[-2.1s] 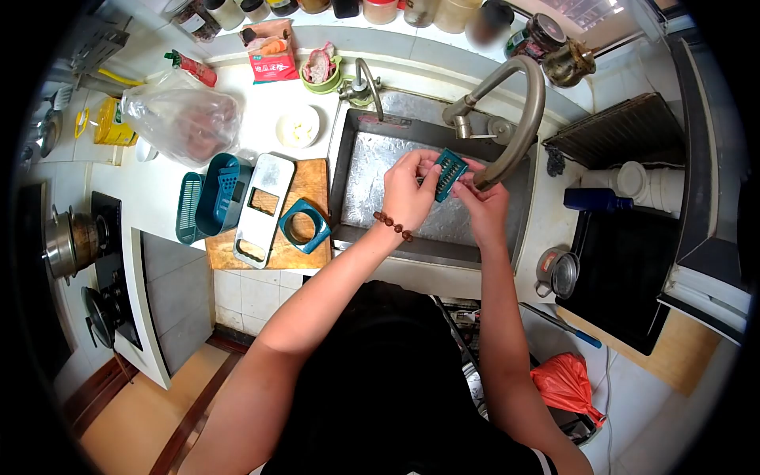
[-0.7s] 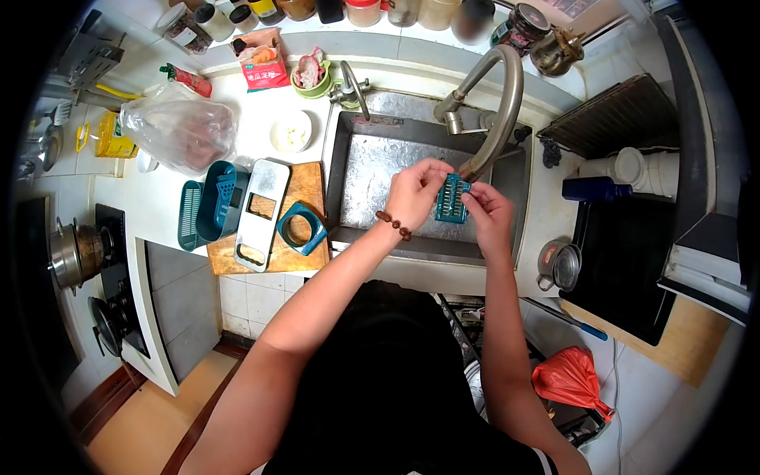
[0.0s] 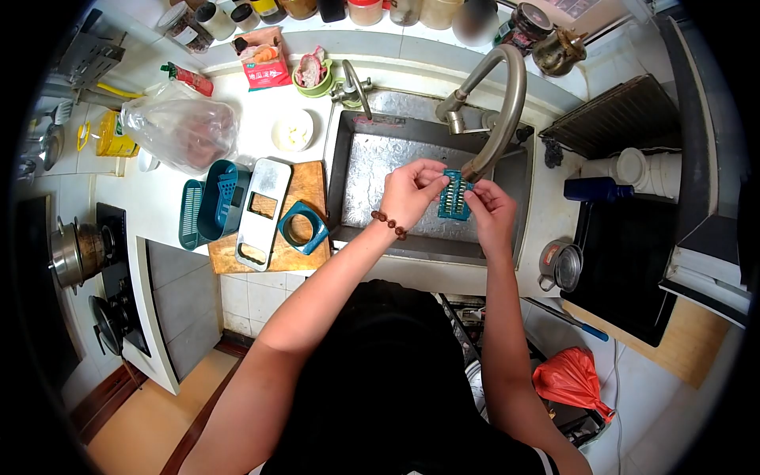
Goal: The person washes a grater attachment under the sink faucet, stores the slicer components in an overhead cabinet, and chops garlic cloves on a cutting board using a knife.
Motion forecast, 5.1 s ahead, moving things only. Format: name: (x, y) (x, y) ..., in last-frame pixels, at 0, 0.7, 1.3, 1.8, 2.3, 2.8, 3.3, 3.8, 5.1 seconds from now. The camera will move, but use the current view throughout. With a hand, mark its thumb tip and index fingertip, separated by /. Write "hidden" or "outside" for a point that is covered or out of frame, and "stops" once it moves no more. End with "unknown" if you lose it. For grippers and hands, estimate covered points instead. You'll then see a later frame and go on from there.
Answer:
teal grater blade insert: (455, 196) (450, 188) (449, 179) (452, 184) (449, 177) (449, 179) (446, 168) (446, 165) (449, 189)
left hand: (442, 176)/(444, 170) (445, 191)/(443, 167) (456, 206)/(450, 156) (457, 209)/(460, 161) (455, 202)/(454, 154) (453, 208)/(452, 152) (455, 198)/(446, 145) (452, 192)/(445, 139) (441, 214)/(462, 161)
right hand: (467, 193)/(467, 183) (456, 187)/(458, 181) (458, 181)/(456, 173) (463, 178)/(462, 170) (463, 177)/(464, 169) (461, 177)/(462, 167) (459, 188)/(457, 163) (459, 188)/(457, 161) (459, 178)/(464, 161)

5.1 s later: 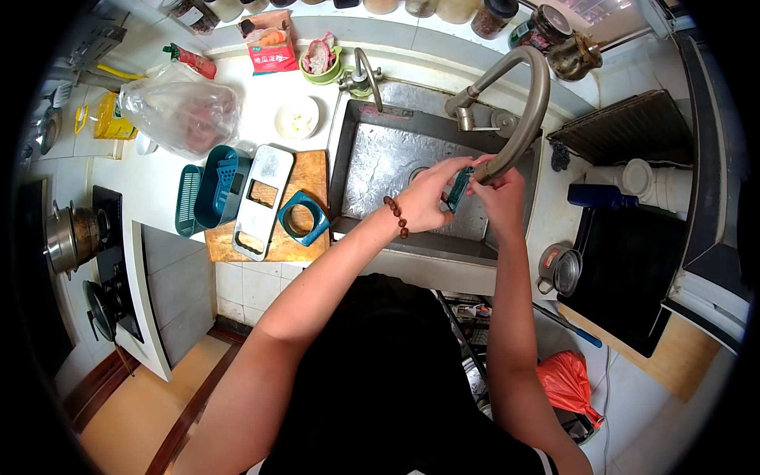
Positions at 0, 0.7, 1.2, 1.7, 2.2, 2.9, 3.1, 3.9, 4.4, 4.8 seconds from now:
teal grater blade insert: (458, 189) (447, 191) (423, 188) (406, 182) (418, 189) (472, 211) (471, 216) (478, 230) stops
left hand: (449, 213)/(474, 161) (447, 218)/(456, 159) (424, 192)/(425, 177) (406, 187)/(404, 167) (418, 200)/(417, 160) (463, 225)/(466, 186) (465, 230)/(471, 189) (469, 249)/(479, 206) (475, 250)/(480, 205) (472, 246)/(476, 199)
right hand: (470, 178)/(476, 161) (461, 194)/(469, 165) (470, 175)/(475, 157) (501, 86)/(498, 84) (517, 109)/(511, 107) (497, 224)/(507, 216) (490, 224)/(501, 215) (493, 237)/(506, 229) (500, 243)/(514, 236) (508, 237)/(520, 229)

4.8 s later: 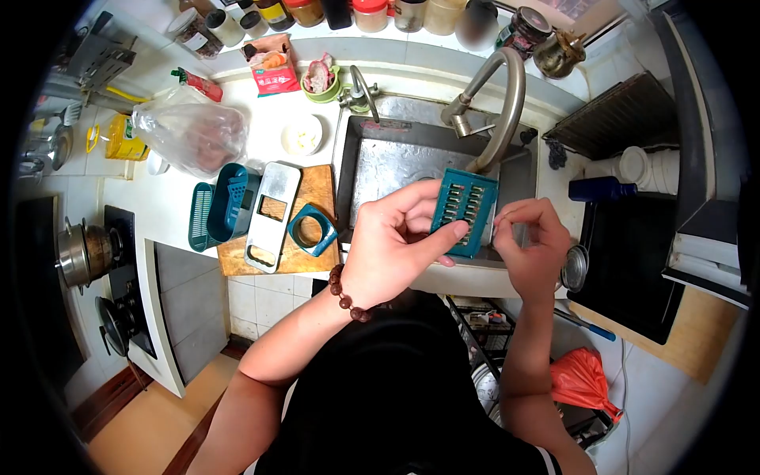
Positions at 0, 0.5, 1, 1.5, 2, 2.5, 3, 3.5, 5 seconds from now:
teal grater blade insert: (464, 213) (461, 207) (466, 206) (470, 209) (416, 184) (413, 187) (416, 188) (402, 191) (417, 196)
left hand: (461, 229)/(462, 186) (457, 235)/(457, 183) (460, 232)/(460, 190) (462, 235)/(461, 193) (414, 199)/(413, 180) (412, 201)/(409, 183) (413, 201)/(410, 182) (401, 204)/(400, 187) (408, 204)/(410, 190)
right hand: (500, 224)/(510, 215) (487, 219)/(487, 213) (489, 220)/(489, 190) (498, 215)/(497, 202) (480, 150)/(484, 138) (482, 152)/(492, 122) (477, 155)/(482, 136) (438, 186)/(441, 188) (444, 192)/(444, 170)

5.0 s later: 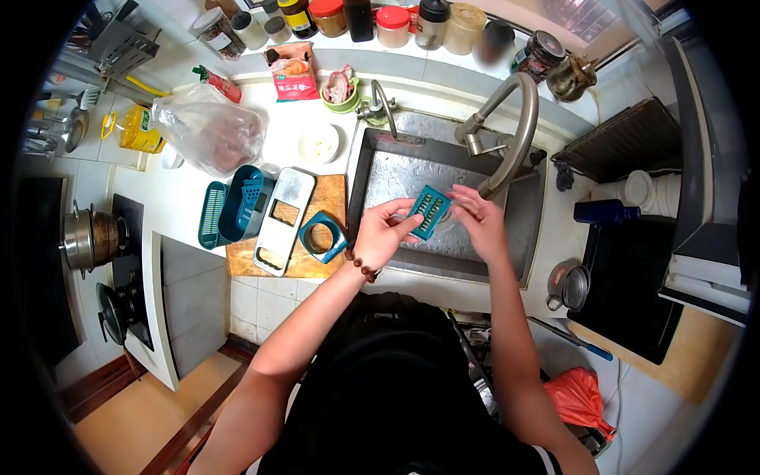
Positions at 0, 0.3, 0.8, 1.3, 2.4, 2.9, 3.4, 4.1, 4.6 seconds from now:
teal grater blade insert: (429, 211) (433, 215) (439, 223) (446, 236) (446, 238) (452, 228) (415, 236) (236, 221) (201, 220)
left hand: (420, 219)/(423, 205) (423, 222)/(426, 207) (425, 225)/(427, 217) (437, 221)/(435, 214) (433, 225)/(432, 218) (426, 228)/(426, 223) (404, 262)/(399, 235) (233, 233)/(231, 227) (200, 228)/(198, 219)
right hand: (455, 209)/(455, 188) (450, 224)/(450, 197) (455, 224)/(453, 198) (457, 230)/(455, 212) (457, 232)/(457, 215) (470, 225)/(472, 210) (433, 229)/(434, 218) (276, 209)/(279, 202) (231, 203)/(235, 188)

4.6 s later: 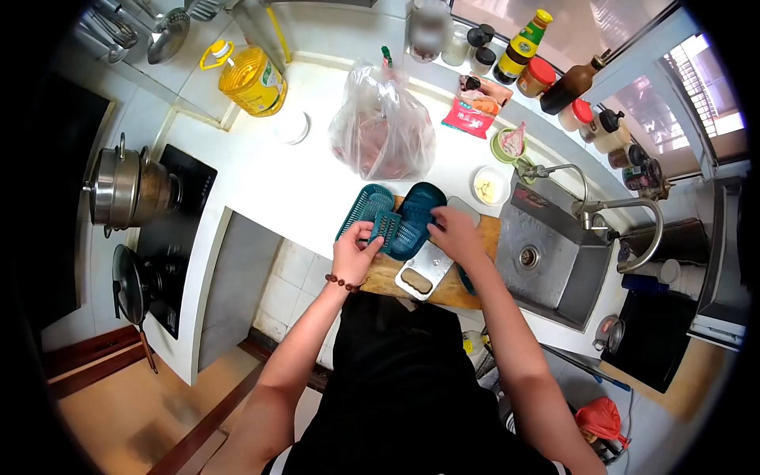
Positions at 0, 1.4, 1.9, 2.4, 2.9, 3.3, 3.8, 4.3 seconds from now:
teal grater blade insert: (385, 230) (370, 229) (381, 211) (406, 203) (379, 208) (369, 215) (405, 232) (412, 232)
teal fine grater insert: (417, 214) hidden (426, 216) (460, 205) (424, 214) hidden hidden hidden
left hand: (383, 239)/(377, 228) (366, 237)/(362, 227) (373, 222)/(372, 204) (396, 205)/(399, 181) (369, 210)/(371, 193) (357, 216)/(359, 202) (396, 233)/(396, 218) (402, 239)/(403, 221)
right hand: (428, 223)/(432, 208) (402, 229)/(405, 218) (431, 210)/(428, 200) (466, 214)/(468, 196) (434, 212)/(434, 203) (447, 225)/(447, 216) (436, 286)/(446, 287) (444, 288)/(454, 279)

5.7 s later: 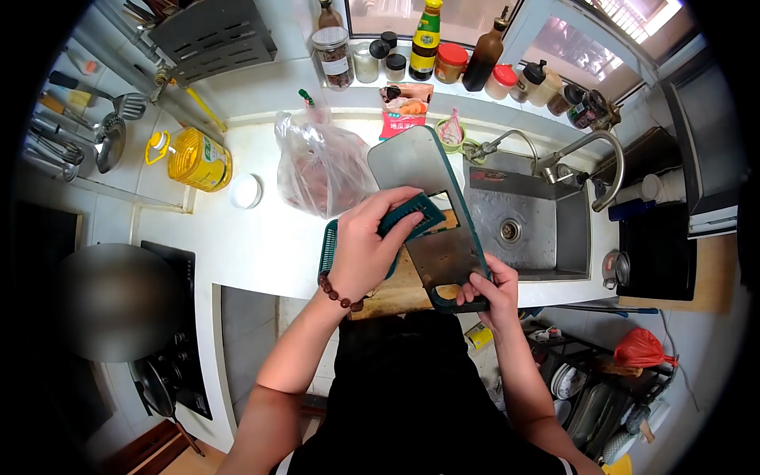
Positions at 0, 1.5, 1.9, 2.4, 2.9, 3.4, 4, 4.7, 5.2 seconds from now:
teal grater blade insert: (412, 217) (421, 216) (425, 220) (445, 255) (444, 265) (445, 267) (456, 250) (469, 252) (415, 258)
steel mandoline slicer frame: (430, 220) (418, 215) (413, 218) (439, 253) (441, 262) (442, 265) (454, 255) (466, 259) (415, 264)
left hand: (416, 218)/(414, 194) (427, 216)/(411, 170) (433, 219)/(368, 145) (430, 233)/(430, 202) (430, 248)/(425, 210) (431, 254)/(425, 212) (440, 257)/(438, 227) (382, 269)/(378, 261) (374, 280)/(370, 273)
right hand: (472, 277)/(466, 253) (469, 288)/(459, 258) (469, 279)/(458, 243) (480, 222)/(470, 211) (475, 245)/(469, 221) (469, 249)/(468, 221) (472, 250)/(478, 220) (480, 254)/(490, 238) (424, 258)/(432, 239)

